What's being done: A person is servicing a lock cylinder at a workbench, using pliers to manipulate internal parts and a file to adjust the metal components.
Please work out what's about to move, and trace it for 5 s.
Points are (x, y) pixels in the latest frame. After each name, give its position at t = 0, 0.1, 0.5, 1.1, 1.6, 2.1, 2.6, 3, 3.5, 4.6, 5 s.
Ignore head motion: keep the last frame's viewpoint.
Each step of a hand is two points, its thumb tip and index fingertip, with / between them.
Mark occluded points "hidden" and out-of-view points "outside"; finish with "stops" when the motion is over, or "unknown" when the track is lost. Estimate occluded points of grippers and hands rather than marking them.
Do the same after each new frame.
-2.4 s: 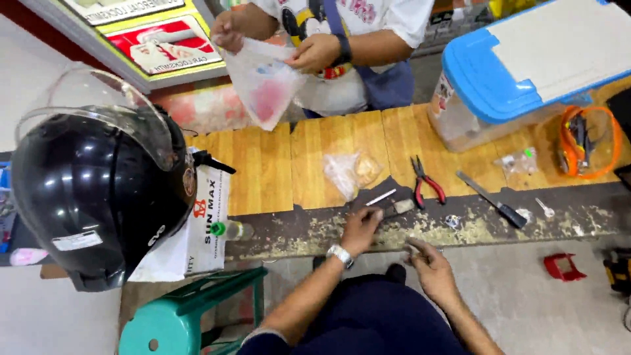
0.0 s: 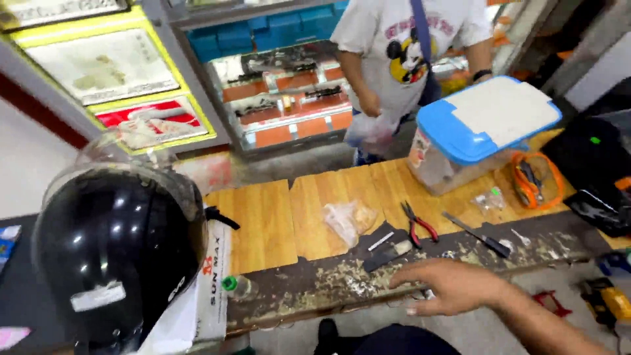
gray and black sandpaper piece: hidden hidden hidden hidden (301, 354) (356, 276) (355, 292) (362, 285) (357, 273) (369, 280) (365, 284)
small metal lock cylinder: hidden hidden hidden (413, 295) (391, 291) hidden hidden hidden hidden hidden hidden
right hand: (409, 313)/(390, 284) (428, 314)/(404, 286) unknown

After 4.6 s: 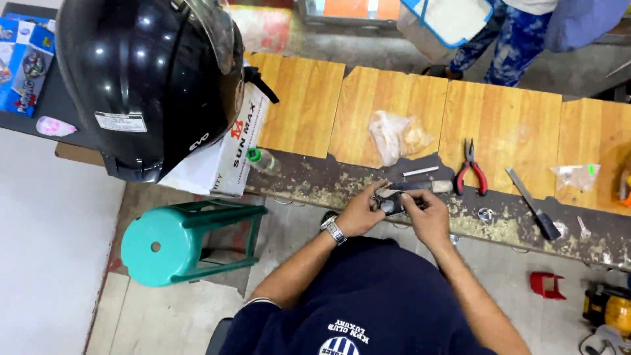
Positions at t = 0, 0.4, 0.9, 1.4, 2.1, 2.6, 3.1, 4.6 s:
gray and black sandpaper piece: (390, 202) (384, 204) (382, 202) (381, 205) (377, 203) (382, 203) (384, 218) hidden
small metal lock cylinder: hidden hidden (350, 224) (363, 207) hidden hidden hidden (416, 217)
left hand: (378, 213)/(385, 181) (374, 213)/(376, 182) (351, 203)/(355, 208) (361, 210)/(368, 197) (377, 203)/(369, 193) (355, 200)/(359, 178) (376, 199)/(376, 204) (290, 251)/(293, 254)
right hand: (404, 196)/(403, 194) (398, 201)/(398, 198) (396, 203)/(395, 201) (390, 204)/(390, 202) (382, 197)/(378, 196) (391, 197)/(389, 203) (389, 201)/(386, 195) (401, 214)/(392, 212)

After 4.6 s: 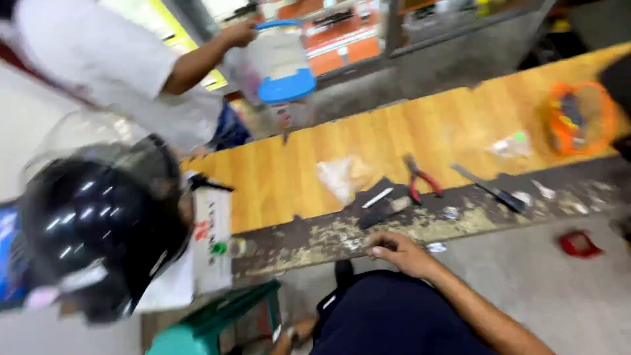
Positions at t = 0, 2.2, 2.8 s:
small metal lock cylinder: (386, 244) hidden (426, 263)
right hand: (371, 247)/(365, 247) (411, 259)/(404, 259) (414, 262)/(412, 265)

